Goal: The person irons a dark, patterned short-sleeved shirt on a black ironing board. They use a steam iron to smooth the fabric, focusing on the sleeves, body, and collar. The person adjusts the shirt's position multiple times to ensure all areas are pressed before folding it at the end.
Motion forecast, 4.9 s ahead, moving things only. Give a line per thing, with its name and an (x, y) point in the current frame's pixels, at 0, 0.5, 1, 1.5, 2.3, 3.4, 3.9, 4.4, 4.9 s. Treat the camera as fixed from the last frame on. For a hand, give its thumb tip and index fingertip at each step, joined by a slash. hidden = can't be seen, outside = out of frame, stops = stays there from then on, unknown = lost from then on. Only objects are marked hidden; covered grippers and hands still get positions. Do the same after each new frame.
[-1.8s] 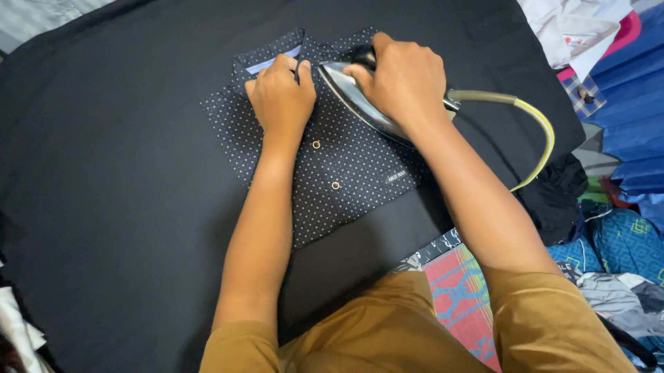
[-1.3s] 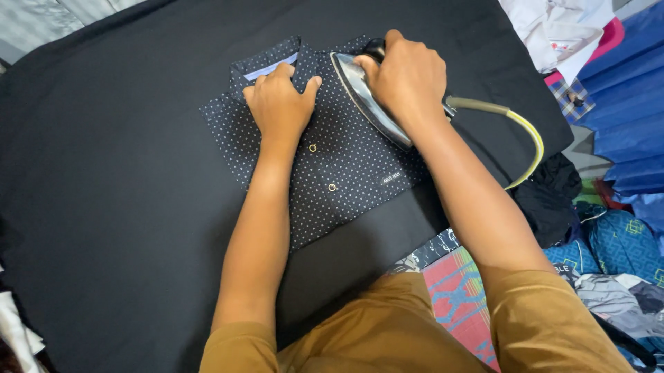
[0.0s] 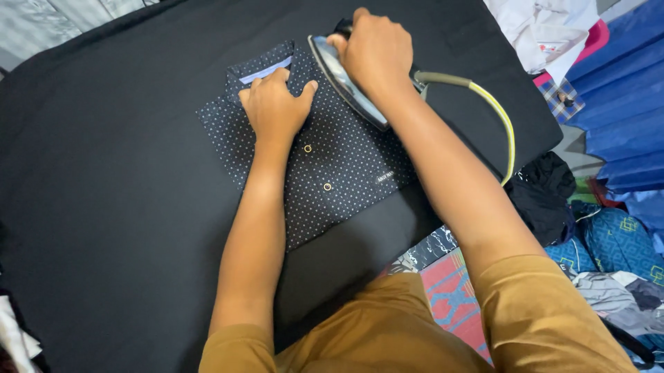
steam iron: (361, 78) (365, 63) (383, 56) (414, 100) (400, 173) (380, 202) (380, 216) (364, 226) (375, 221)
left hand: (313, 83)/(290, 83) (306, 80)/(289, 92) (297, 76)/(289, 94) (296, 76)/(287, 94) (290, 77)/(282, 85) (297, 206)/(287, 168) (311, 269)/(272, 208) (310, 289)/(248, 214) (310, 290)/(251, 213)
right hand: (329, 37)/(360, 35) (336, 22)/(366, 17) (353, 10)/(382, 3) (393, 62)/(425, 70) (370, 175)/(406, 167) (358, 220)/(389, 205) (360, 243)/(390, 225) (345, 248)/(374, 238) (356, 238)/(389, 234)

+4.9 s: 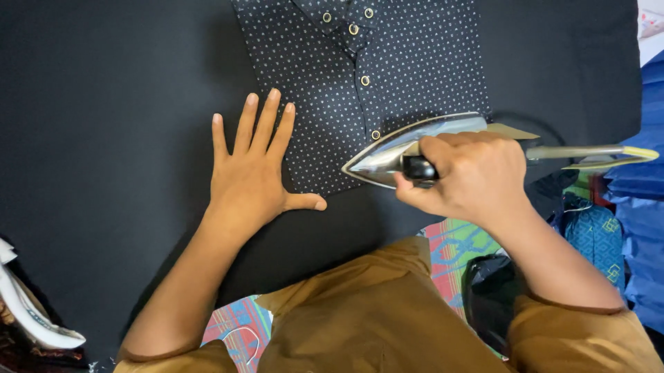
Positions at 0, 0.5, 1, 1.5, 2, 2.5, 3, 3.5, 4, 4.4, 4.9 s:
steam iron: (427, 155) (440, 154) (477, 144) (473, 134) (465, 125) (463, 118) (460, 96) (459, 88) (455, 97) (447, 56) (437, 22)
left hand: (325, 209)/(289, 106) (323, 207)/(290, 105) (322, 196)/(291, 109) (323, 197)/(292, 110) (324, 197)/(296, 110) (325, 196)/(297, 109) (324, 197)/(298, 109) (324, 193)/(298, 107) (319, 196)/(296, 114) (322, 196)/(297, 112) (327, 193)/(303, 108)
right hand: (399, 167)/(439, 173) (413, 166)/(451, 171) (457, 140)/(491, 135) (447, 118)/(492, 122) (438, 104)/(483, 113) (436, 85)/(480, 99) (439, 53)/(484, 65) (443, 36)/(485, 48) (433, 53)/(468, 54) (434, 8)/(473, 28) outside

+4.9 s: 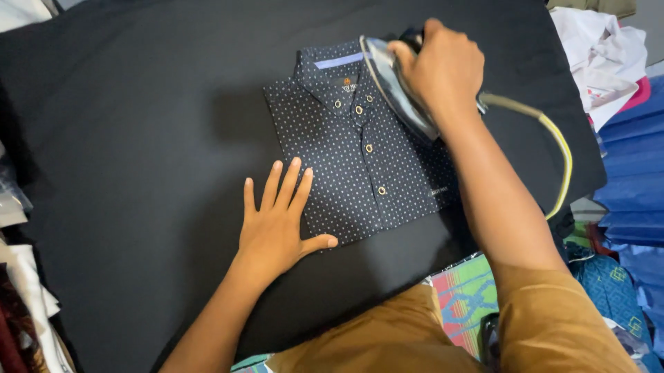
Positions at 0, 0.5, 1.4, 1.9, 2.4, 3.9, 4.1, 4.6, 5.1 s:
steam iron: (413, 86) (409, 83) (360, 103) (352, 96) (342, 111) (324, 123) (344, 109) (578, 74) (638, 89)
left hand: (337, 242)/(307, 171) (337, 243)/(308, 172) (339, 245)/(310, 174) (340, 244)/(309, 174) (338, 243)/(310, 176) (215, 155)/(226, 171) (233, 147)/(236, 167) (256, 152)/(261, 154) (258, 152)/(263, 153)
right hand: (390, 41)/(428, 47) (381, 35)/(420, 42) (321, 65)/(359, 64) (318, 53)/(357, 52) (301, 94)/(338, 81) (279, 100)/(314, 86) (328, 76)/(358, 81) (651, 29)/(647, 68) outside

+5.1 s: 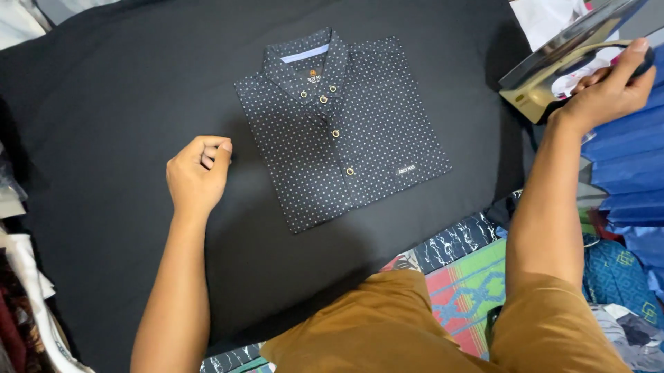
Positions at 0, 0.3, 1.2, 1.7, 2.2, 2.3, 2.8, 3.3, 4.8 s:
steam iron: (571, 64) (569, 66) (569, 74) (533, 109) (533, 109) (533, 109) (533, 109) (533, 109) hidden
dark polka-dot shirt: (338, 133) (338, 133) (338, 133) (338, 133) (321, 139) (324, 142) (323, 146) (299, 152) outside
left hand: (224, 146)/(229, 148) (221, 147)/(227, 147) (219, 145)/(224, 144) (218, 133)/(210, 120) (229, 106)/(215, 89) (232, 109)/(217, 94) (225, 108)/(214, 107) (165, 131)/(162, 125) unknown
right hand: (639, 50)/(616, 72) (635, 58)/(610, 76) (612, 89)/(604, 84) (509, 120)/(517, 111) (375, 79)/(389, 54) (371, 74)/(386, 48) (366, 69)/(379, 64) (383, 57)/(408, 70) outside

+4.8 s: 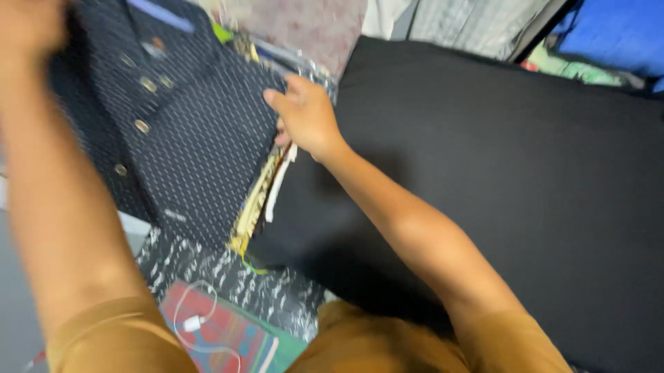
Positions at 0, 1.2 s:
left hand: outside/(52, 3) (177, 16)/outside
right hand: (269, 93)/(282, 76) (391, 131)/(397, 125)

